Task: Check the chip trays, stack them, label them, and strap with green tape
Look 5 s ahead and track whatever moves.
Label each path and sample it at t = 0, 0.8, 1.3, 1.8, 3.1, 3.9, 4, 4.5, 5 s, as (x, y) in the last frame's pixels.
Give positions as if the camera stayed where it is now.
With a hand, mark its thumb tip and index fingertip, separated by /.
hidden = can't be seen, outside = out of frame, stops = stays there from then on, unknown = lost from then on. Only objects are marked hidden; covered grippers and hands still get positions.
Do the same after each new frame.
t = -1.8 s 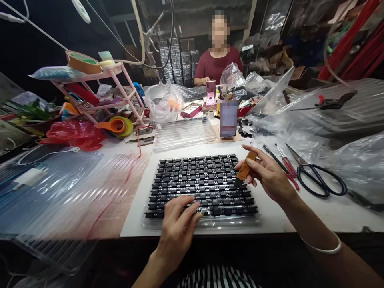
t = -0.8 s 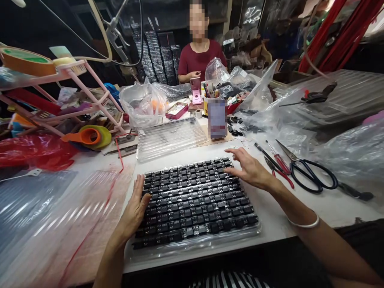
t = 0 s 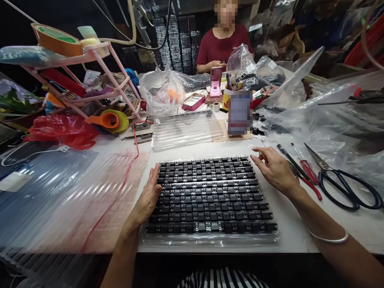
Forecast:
orange utility knife: hidden (270, 163) (208, 180) (202, 182) (265, 156) (265, 159) (265, 159) (265, 159) (270, 155)
left hand: (160, 184)/(158, 165) (160, 201)/(159, 182) (212, 233)/(202, 202) (213, 234)/(203, 204) (163, 212)/(152, 186) (164, 182)/(161, 163) (166, 184)/(161, 164) (164, 183)/(160, 163) (137, 213)/(139, 191)
right hand: (252, 155)/(251, 150) (273, 148)/(259, 145) (202, 178)/(201, 159) (197, 179)/(194, 166) (262, 149)/(263, 139) (263, 150)/(263, 141) (262, 151)/(263, 140) (261, 153)/(265, 139) (265, 152)/(270, 141)

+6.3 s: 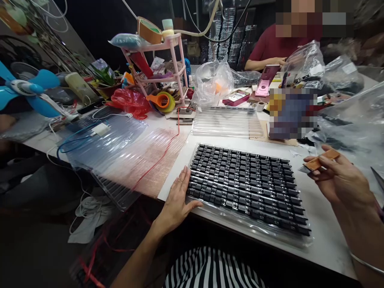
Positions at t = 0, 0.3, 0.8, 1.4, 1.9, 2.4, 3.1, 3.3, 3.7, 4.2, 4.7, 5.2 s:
orange utility knife: (319, 161) (319, 161) (320, 160) (228, 165) (218, 165) (217, 166) (219, 167) (214, 166) (222, 164) stops
left hand: (201, 201)/(189, 169) (205, 202)/(194, 170) (220, 202)/(215, 174) (216, 209)/(211, 184) stops
right hand: (314, 160)/(322, 147) (313, 158)/(320, 146) (319, 157)/(325, 144) (225, 163)/(227, 144) (212, 165)/(214, 150) (213, 165)/(214, 151) (216, 165)/(217, 151) (211, 166)/(208, 152) (218, 163)/(220, 150) (217, 164)/(217, 151) stops

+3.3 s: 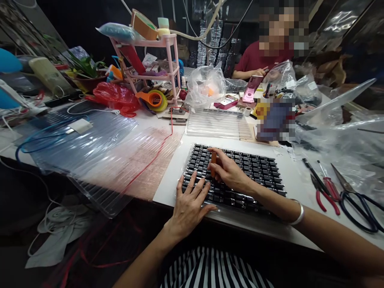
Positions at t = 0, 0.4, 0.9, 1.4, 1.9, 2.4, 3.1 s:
orange utility knife: (214, 165) (221, 162) (219, 165) (219, 165) (219, 164) (285, 147) (306, 155)
left hand: (215, 205)/(211, 184) (215, 205)/(211, 185) (215, 205)/(211, 184) (215, 204)/(211, 185) (215, 204)/(212, 185) (197, 203)/(193, 177) (218, 204)/(217, 173)
right hand: (211, 165)/(207, 152) (218, 161)/(218, 149) (216, 163)/(215, 151) (216, 162)/(215, 151) (216, 163)/(215, 150) (285, 144)/(288, 134) (311, 150)/(310, 143)

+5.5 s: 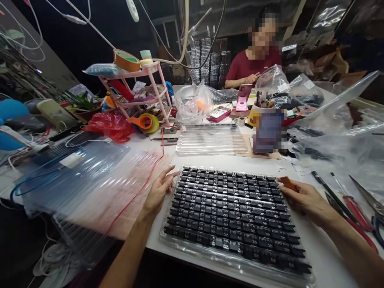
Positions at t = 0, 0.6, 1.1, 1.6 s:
orange utility knife: hidden (301, 182) (291, 184) hidden
left hand: (175, 176)/(174, 166) (168, 174)/(168, 163) (178, 177)/(176, 167) (170, 205)/(167, 188)

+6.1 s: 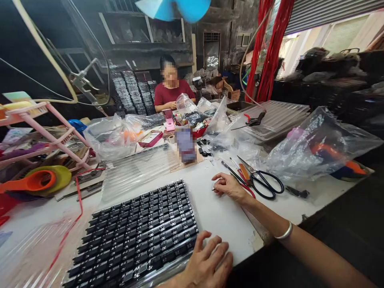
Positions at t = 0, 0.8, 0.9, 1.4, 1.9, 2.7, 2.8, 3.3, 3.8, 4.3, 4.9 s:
black pen: (232, 172) (232, 172) (232, 172) (232, 172) (232, 172) (251, 180) (245, 205) (244, 213) (242, 215) (242, 218) (243, 219)
small white label: (214, 187) (219, 216) stops
left hand: (228, 259)/(231, 255) (225, 259)/(216, 225) (225, 260)/(217, 225) (225, 260)/(216, 223) stops
right hand: (214, 184)/(211, 181) (222, 217)/(216, 210) (224, 215)/(218, 210) (236, 222)/(221, 218) (243, 172)/(246, 171) (238, 181)/(242, 183) (237, 200)/(243, 203) (218, 211)/(217, 210) (218, 214)/(222, 221) stops

